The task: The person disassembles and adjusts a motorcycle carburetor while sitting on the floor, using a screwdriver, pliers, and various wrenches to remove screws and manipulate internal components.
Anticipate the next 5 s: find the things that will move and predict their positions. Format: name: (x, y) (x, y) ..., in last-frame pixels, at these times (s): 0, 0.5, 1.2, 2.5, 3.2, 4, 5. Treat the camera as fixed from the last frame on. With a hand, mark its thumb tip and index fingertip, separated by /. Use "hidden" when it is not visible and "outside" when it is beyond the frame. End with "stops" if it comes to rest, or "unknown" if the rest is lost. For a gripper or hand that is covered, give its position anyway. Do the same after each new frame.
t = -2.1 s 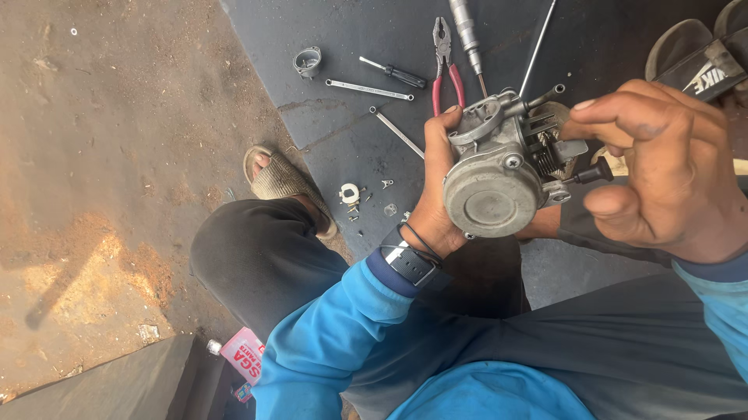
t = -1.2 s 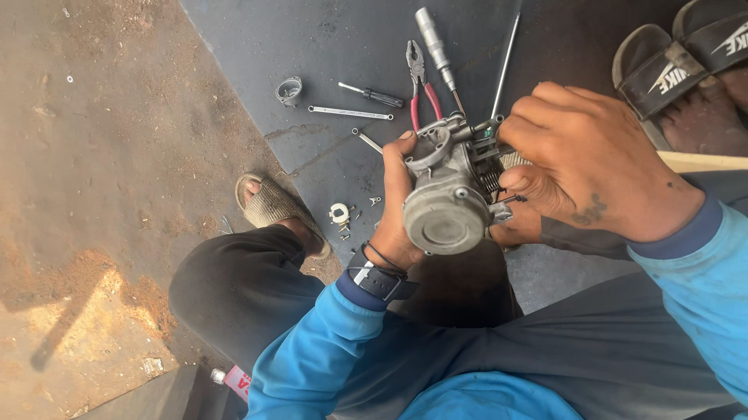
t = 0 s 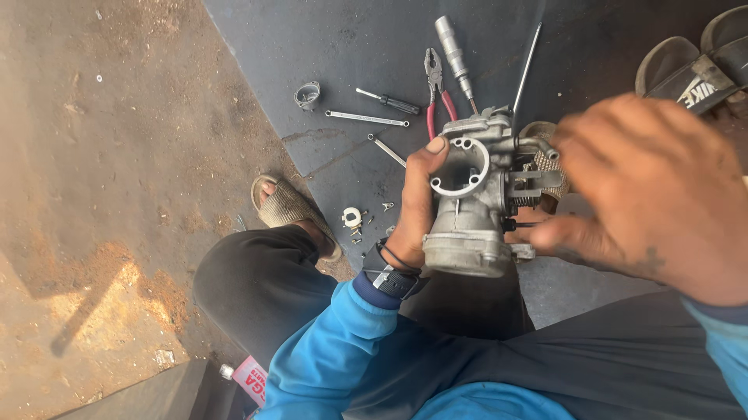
grey metal carburetor: (475, 192) (469, 185) (335, 167) (297, 152) (325, 113) (331, 90) (356, 91)
black-handled screwdriver: (395, 103) (395, 103) (395, 103) (412, 77) (354, 65) (357, 48) (461, 79)
steel screwdriver shaft: (367, 93) (367, 93) (367, 93) (370, 71) outside outside hidden
left hand: (436, 133)/(485, 139) (429, 136)/(478, 118) (274, 171)/(292, 151) (231, 119)/(272, 94) (243, 72)/(278, 42) (246, 50)/(287, 27) (294, 46)/(303, 47)
right hand: (519, 250)/(568, 157) (501, 254)/(558, 173) (485, 130)/(502, 120) (428, 73)/(429, 69) (427, 52)/(398, 44) (398, 77)/(391, 44) (496, 52)/(468, 62)

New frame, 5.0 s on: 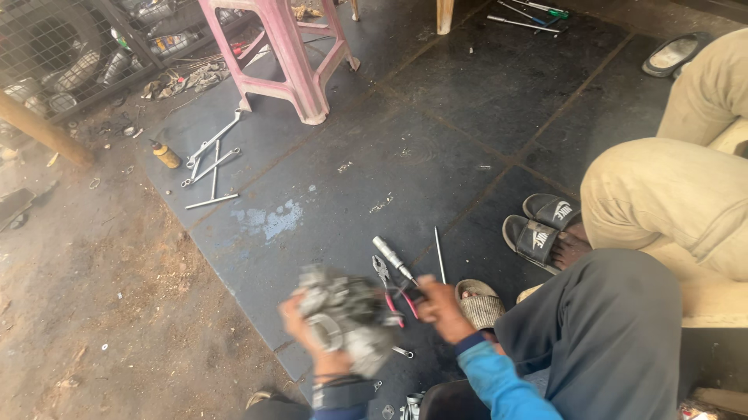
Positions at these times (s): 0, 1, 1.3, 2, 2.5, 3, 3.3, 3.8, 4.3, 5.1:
grey metal carburetor: (345, 317) outside outside outside stops
black-handled screwdriver: (411, 292) outside outside (326, 414) (275, 391) (312, 377) (313, 369) (351, 376) (326, 399) (304, 406)
steel screwdriver shaft: hidden outside outside (320, 398) outside (255, 359) (239, 384) (265, 418) (278, 397) (256, 413)
red-handled pliers: (390, 288) (390, 288) (390, 288) (389, 300) (395, 332) (347, 319) (342, 323) (412, 279) (411, 249) (429, 254)
left hand: (300, 296)/(304, 297) (392, 415)/(397, 393) outside outside (342, 355)/(350, 338) (309, 313)/(304, 323) (305, 322)/(322, 316) (357, 334)/(378, 334) (362, 342)/(378, 342) (378, 360)/(392, 352)
right hand: (427, 279)/(412, 289) outside outside (387, 348)/(401, 314) (401, 353)/(405, 352) (386, 330)/(379, 321) (381, 330)/(377, 288) (410, 262)/(432, 246) (407, 242)/(404, 192) (435, 236)/(429, 197)

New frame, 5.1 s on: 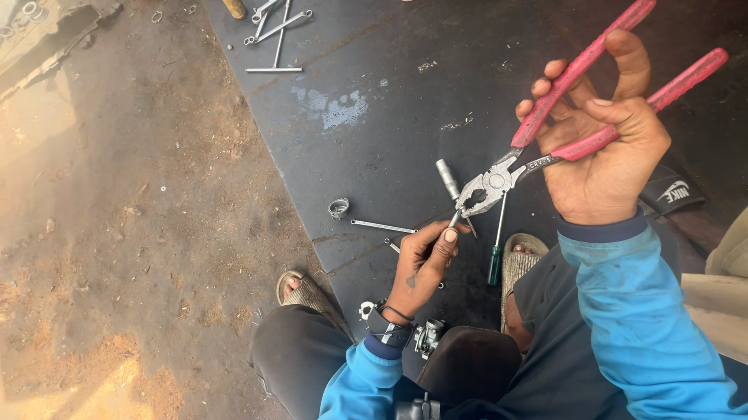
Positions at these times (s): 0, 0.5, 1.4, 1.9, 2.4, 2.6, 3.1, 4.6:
black-handled screwdriver: (437, 243) (433, 244) (430, 253) (432, 254) (437, 248) (429, 239) (448, 258) (396, 208)
steel screwdriver shaft: (455, 218) (453, 221) (455, 233) (458, 235) (473, 227) (478, 217) (477, 238) (430, 200)
red-handled pliers: (559, 134) (553, 139) (562, 156) (566, 163) (599, 155) (625, 145) (566, 159) (444, 206)
left hand: (456, 232)/(470, 230) (456, 232)/(467, 228) (460, 241)/(460, 238) (462, 245)/(463, 240) (470, 241)/(453, 243) (449, 232)/(444, 230) (480, 255)/(473, 240) (415, 184)/(418, 187)
right hand: (600, 105)/(618, 45) (596, 106)/(613, 55) (613, 129)/(579, 90) (631, 129)/(599, 114) (692, 100)/(650, 102) (684, 102)/(650, 102) (627, 104)/(606, 106) (450, 216)/(443, 205)

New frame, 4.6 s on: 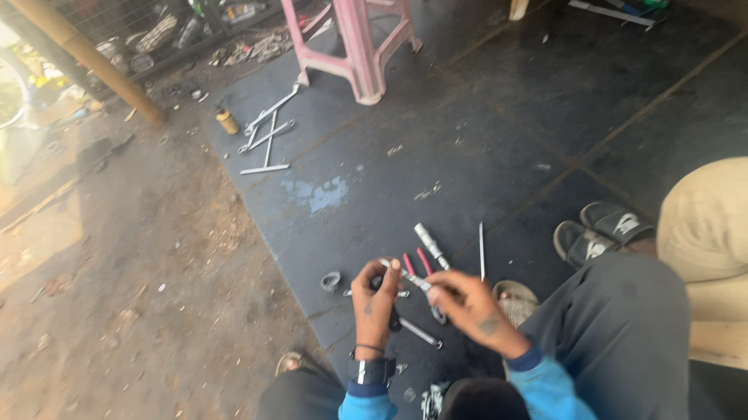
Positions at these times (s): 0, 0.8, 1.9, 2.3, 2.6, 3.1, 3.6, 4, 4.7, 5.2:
grey metal carburetor: outside outside outside outside outside hidden hidden hidden (425, 313) (433, 287)
black-handled screwdriver: (381, 289) (421, 299) (438, 314) (436, 315) (435, 315) (418, 291) (462, 358) (448, 368) (491, 340) (479, 300)
steel screwdriver shaft: (411, 278) (474, 286) (460, 303) (459, 305) (454, 302) (404, 277) (457, 395) (451, 408) (514, 388) (486, 361)
left hand: (396, 264)/(399, 266) (427, 312)/(425, 259) (440, 324)/(448, 295) (443, 324)/(449, 303) (442, 323)/(451, 301) (436, 292)/(429, 274) (434, 365)/(407, 330) (418, 374)/(395, 349) (406, 276)/(390, 260) (398, 274)/(412, 257)
right hand: (432, 290)/(424, 281) (487, 280)/(479, 280) (443, 306)/(443, 307) (442, 307)/(442, 308) (438, 306)/(438, 308) (454, 300)/(460, 278) (457, 299)/(447, 300) (437, 304)/(417, 320) (442, 315)/(437, 298) (442, 312)/(447, 261)

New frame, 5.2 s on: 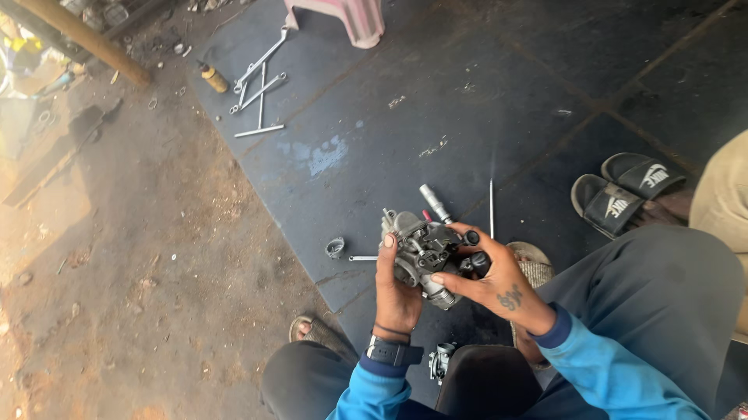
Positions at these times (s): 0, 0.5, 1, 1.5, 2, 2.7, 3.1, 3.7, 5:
grey metal carburetor: (423, 254) (383, 261) (383, 260) (386, 259) (387, 259) (389, 256) (388, 255) (387, 256) (386, 261)
black-handled screwdriver: (477, 265) (490, 207) (443, 226) (448, 223) (452, 219) (456, 203) (452, 204) (455, 206) (455, 224)
steel screwdriver shaft: (480, 327) (441, 297) (394, 259) (402, 257) (406, 255) (413, 242) (409, 242) (427, 235) (413, 250)
left hand: (391, 241)/(409, 222) (335, 244)/(380, 216) (337, 243)/(371, 213) (341, 245)/(370, 218) (347, 244)/(372, 216) (348, 241)/(372, 216) (348, 237)/(375, 214) (342, 240)/(367, 218) (353, 241)/(375, 218)
right hand: (438, 277)/(444, 225) (464, 248)/(467, 185) (439, 259)/(433, 213) (452, 245)/(443, 207) (461, 244)/(447, 204) (472, 198)/(455, 184) (470, 199)/(451, 184) (433, 175)/(453, 175) (439, 191)/(463, 196)

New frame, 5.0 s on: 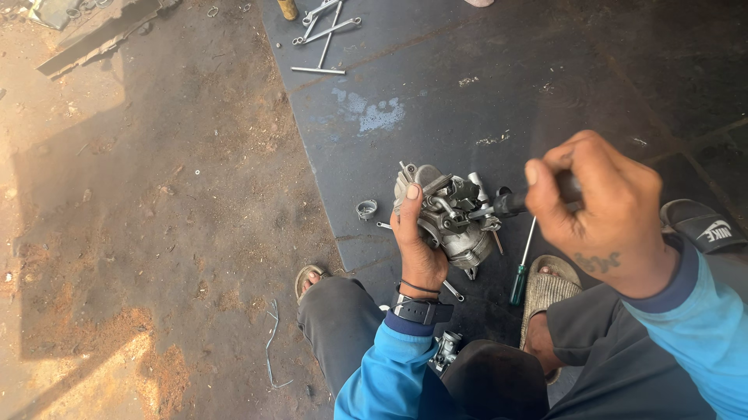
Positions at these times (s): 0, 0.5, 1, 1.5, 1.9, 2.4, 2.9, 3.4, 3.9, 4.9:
grey metal carburetor: (446, 217) (453, 217) (451, 218) (452, 218) (449, 217) (450, 219) (446, 218) (442, 225) (436, 235) (428, 237)
black-handled screwdriver: (538, 196) (506, 165) (495, 155) (498, 151) (501, 149) (513, 153) (502, 150) (497, 183) (483, 199) hidden
steel screwdriver shaft: (480, 212) (479, 204) (469, 203) (471, 203) (469, 202) (473, 201) (478, 199) (474, 209) hidden hidden
left hand: (408, 191)/(430, 176) (402, 190)/(427, 181) (397, 189)/(424, 181) (400, 190)/(425, 182) (399, 189)/(424, 179) (398, 190)/(423, 181) (399, 190)/(427, 181) (396, 196)/(421, 192) (390, 210)/(414, 204) (389, 205)/(412, 195)
right hand: (533, 157)/(556, 169) (507, 186)/(518, 144) (501, 171)/(488, 139) (515, 158)/(497, 126) (490, 169)/(483, 141) (500, 163)/(497, 149) (491, 172)/(502, 101) (509, 186)/(496, 170) (500, 219)/(463, 191) (482, 229)/(458, 181)

